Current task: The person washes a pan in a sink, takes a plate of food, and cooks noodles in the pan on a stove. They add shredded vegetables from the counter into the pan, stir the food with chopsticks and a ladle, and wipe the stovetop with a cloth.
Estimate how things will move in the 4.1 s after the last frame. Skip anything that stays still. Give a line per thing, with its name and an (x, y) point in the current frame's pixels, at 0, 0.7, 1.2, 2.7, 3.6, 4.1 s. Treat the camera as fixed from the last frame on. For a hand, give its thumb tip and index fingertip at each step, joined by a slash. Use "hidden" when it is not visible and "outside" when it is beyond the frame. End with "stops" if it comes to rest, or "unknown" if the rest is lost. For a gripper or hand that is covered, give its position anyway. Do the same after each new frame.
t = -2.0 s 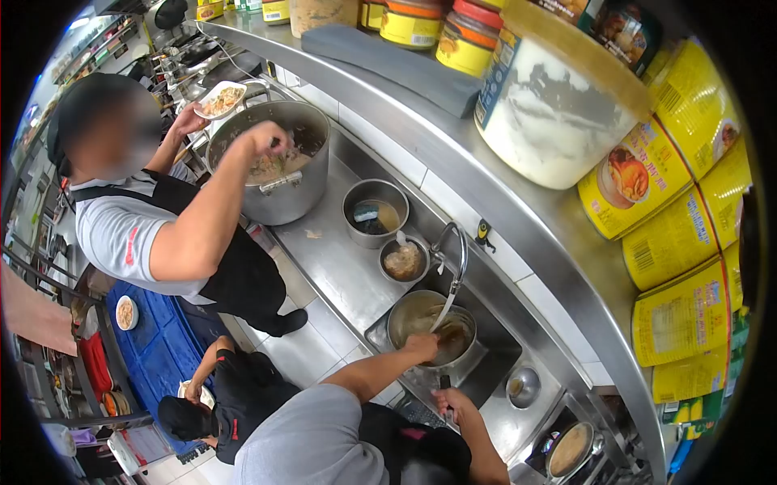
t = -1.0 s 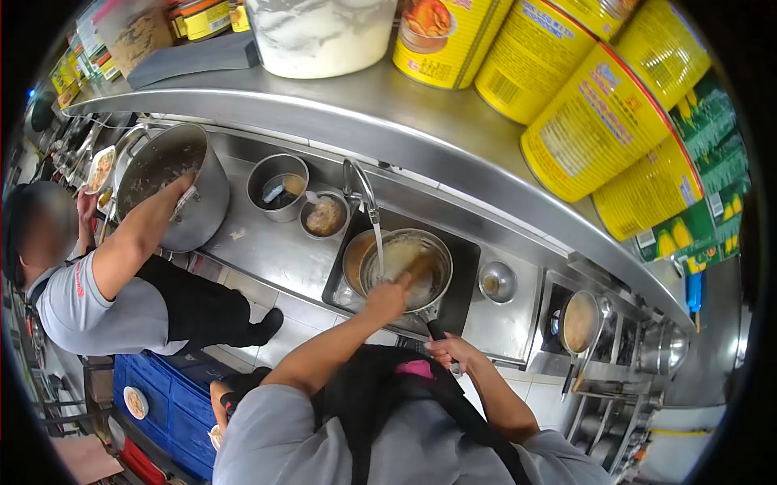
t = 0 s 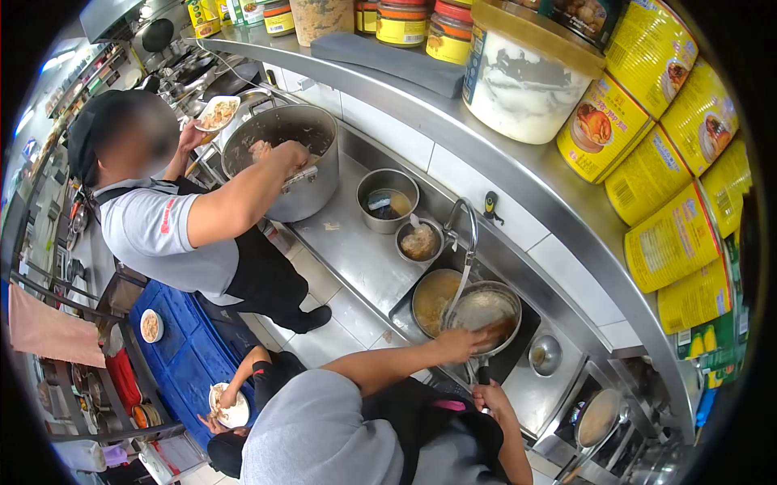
steel pan with black handle: (483, 319) (492, 318) (485, 316) (524, 318) (494, 309) (503, 307)
bamboo wok brush: (492, 333) (473, 299) (420, 313) (441, 310) (460, 321) (463, 327)
left hand: (473, 346)/(484, 330) (471, 296)/(469, 294) (479, 354)/(475, 350) (444, 324)/(437, 309) (442, 338)/(452, 327) (448, 335)/(454, 323)
right hand: (473, 389)/(482, 390) (489, 391)/(491, 390) (486, 401)/(491, 397) (503, 402)/(510, 404) (476, 393)/(483, 393) (479, 390)/(484, 389)

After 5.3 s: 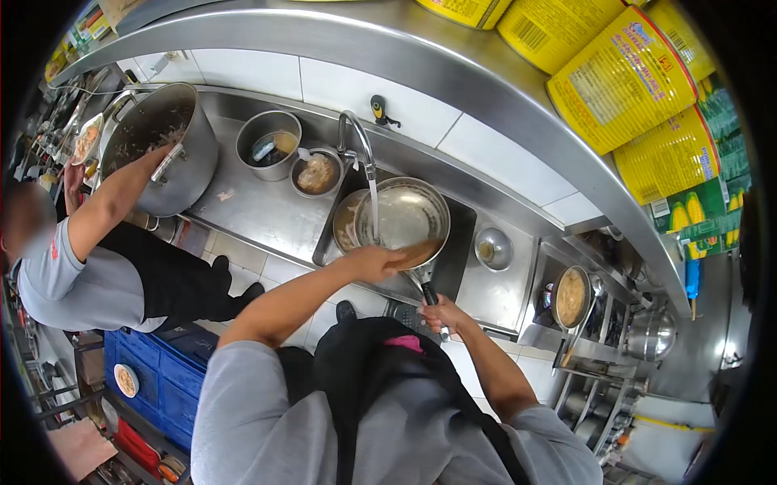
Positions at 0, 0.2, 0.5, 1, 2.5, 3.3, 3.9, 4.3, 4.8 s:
steel pan with black handle: (403, 223) (406, 229) (402, 236) (413, 225) (458, 236) (624, 337) (609, 316) stops
bamboo wok brush: (410, 256) (355, 229) (387, 216) (405, 256) (375, 241) stops
white square dish of shredded food: (86, 139) (86, 139) (86, 139) (86, 139) (86, 139) (86, 139) (86, 139) (86, 139) (165, 219)
left hand: (389, 269)/(401, 251) (356, 252)/(364, 238) (385, 235)/(382, 223) (380, 266)/(388, 257) (375, 213)/(374, 197) (423, 302)/(419, 300) (409, 363)/(398, 358) (176, 304)/(186, 294) (148, 293)/(154, 278)
right hand: (418, 311)/(427, 306) (428, 314)/(434, 307) (411, 313)/(416, 308) (437, 309)/(443, 304) (495, 329)/(499, 320) (596, 357)/(595, 360) (589, 336)/(585, 337) (537, 353)/(532, 352) (500, 372)/(496, 371)

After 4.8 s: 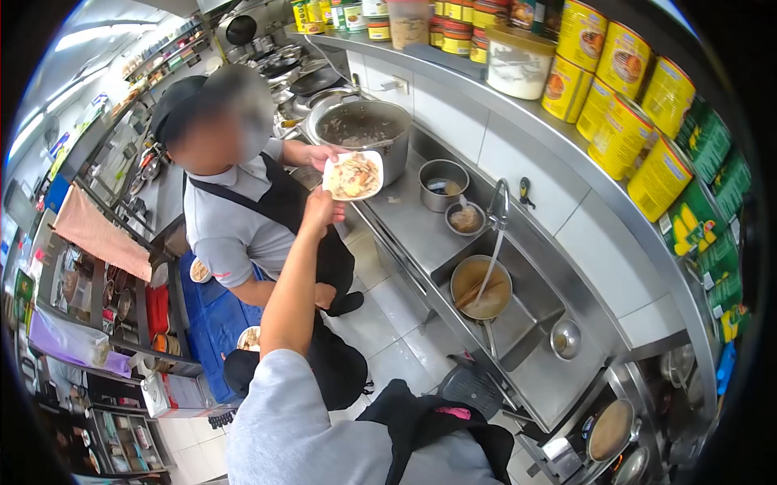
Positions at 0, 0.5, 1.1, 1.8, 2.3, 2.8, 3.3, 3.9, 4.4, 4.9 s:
white square dish of shredded food: (353, 176) (370, 251) (420, 475) outside outside outside outside hidden hidden hidden
left hand: (328, 191)/(336, 190) (347, 272)/(350, 269) (402, 483)/(393, 470) outside outside outside (395, 478)/(394, 473) (467, 293)/(469, 290) (472, 280)/(469, 274) (479, 303)/(478, 300)
right hand: (511, 456)/(508, 456) (514, 447)/(514, 443) (485, 456)/(483, 452) outside outside outside/(464, 482) (439, 467)/(438, 458) (497, 284)/(498, 284) (490, 325)/(492, 335) (495, 334)/(493, 341)

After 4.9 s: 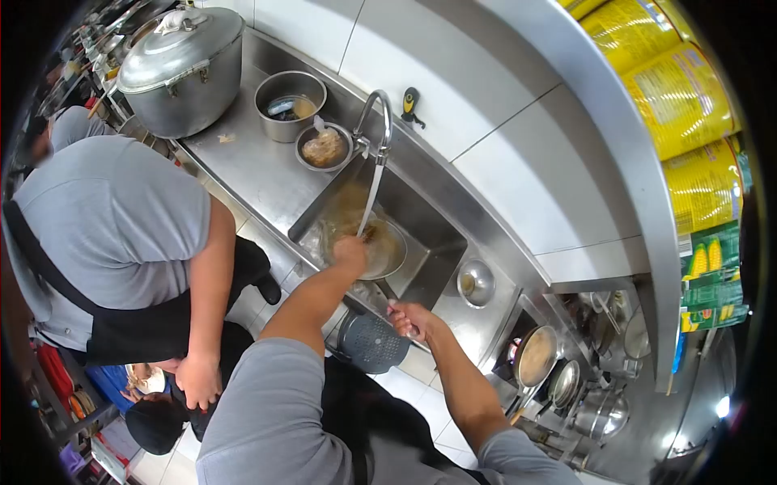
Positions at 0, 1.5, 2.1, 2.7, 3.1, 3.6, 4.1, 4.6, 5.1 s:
silver pan with metal handle: (370, 246) (378, 244) (382, 244) (378, 236) (375, 230) (413, 211) (440, 244) (450, 289) (515, 321)
bamboo wok brush: (363, 235) (359, 262) (370, 258) (394, 235) (390, 214) (287, 192) (256, 172) stops
left hand: (362, 253)/(359, 248) (355, 275)/(354, 270) (366, 260)/(358, 251) (382, 240)/(376, 233) (380, 218)/(377, 209) (247, 202)/(259, 187) (367, 168)/(371, 171) (369, 169)/(374, 170) (393, 305)/(396, 303)
right hand: (393, 298)/(392, 307) (416, 304)/(423, 308) (420, 305)/(429, 304) (413, 318)/(418, 319) (401, 322)/(407, 318) (424, 316)/(431, 308) (447, 355)/(458, 349) (447, 413)/(453, 406) (508, 430)/(511, 421)

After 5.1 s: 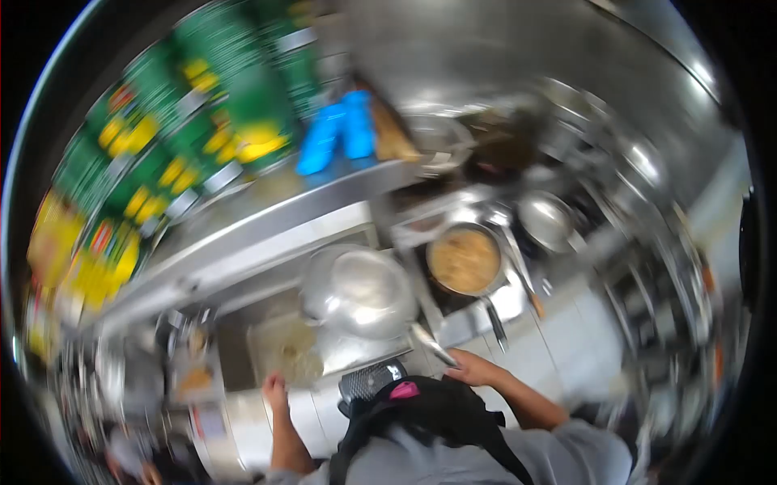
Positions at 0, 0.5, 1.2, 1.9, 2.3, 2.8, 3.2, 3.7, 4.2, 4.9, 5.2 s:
steel pan with black handle: (549, 222) (549, 222) (549, 222) (549, 222) (549, 222) (549, 222) (549, 222) (549, 222) (549, 333) hidden hidden
silver pan with metal handle: (358, 292) (382, 302) (427, 346) (574, 378) (512, 354) hidden hidden hidden hidden hidden hidden
left hand: (281, 377)/(281, 374) (342, 412)/(341, 404) (477, 391)/(474, 387) (570, 377)/(565, 379) (591, 366)/(585, 371) (586, 376)/(582, 379) (589, 368)/(584, 370) (596, 367)/(591, 367) (598, 387)/(591, 387) (597, 386)/(589, 389) (597, 378)/(591, 380)
right hand: (447, 372)/(446, 360) (493, 350)/(490, 342) (538, 322)/(533, 316) (629, 328)/(625, 325) (560, 351)/(560, 348) (477, 332)/(480, 331) (560, 329)/(552, 338) (583, 274)/(589, 273) (618, 325)/(619, 318) (490, 332)/(493, 330) (555, 353)/(554, 355)

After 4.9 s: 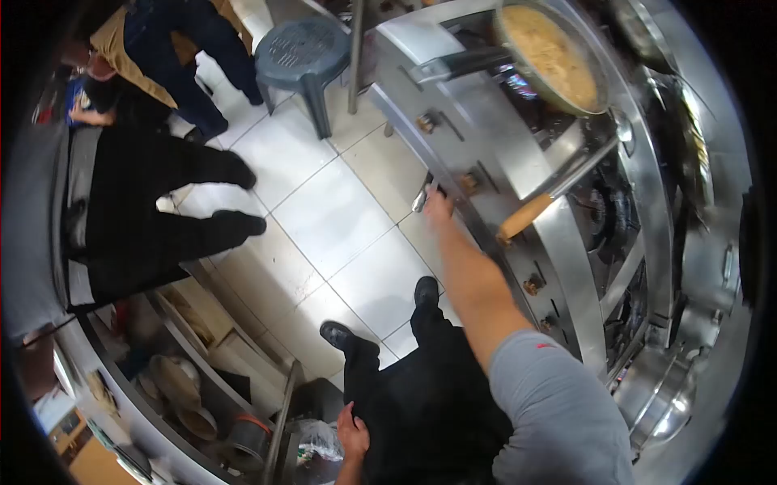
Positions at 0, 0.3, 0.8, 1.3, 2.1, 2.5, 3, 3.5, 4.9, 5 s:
long wooden chopstick: hidden hidden hidden hidden hidden outside (582, 41) (580, 32) (600, 18) (599, 40)
long wooden chopstick: hidden hidden hidden hidden hidden (676, 125) hidden (657, 56) (621, 35) (603, 51)
left hand: (358, 419)/(351, 404) (373, 416)/(368, 404) unknown
right hand: (427, 187)/(431, 193) (412, 319)/(407, 319) (522, 364)/(508, 358) (492, 335)/(473, 328) unknown

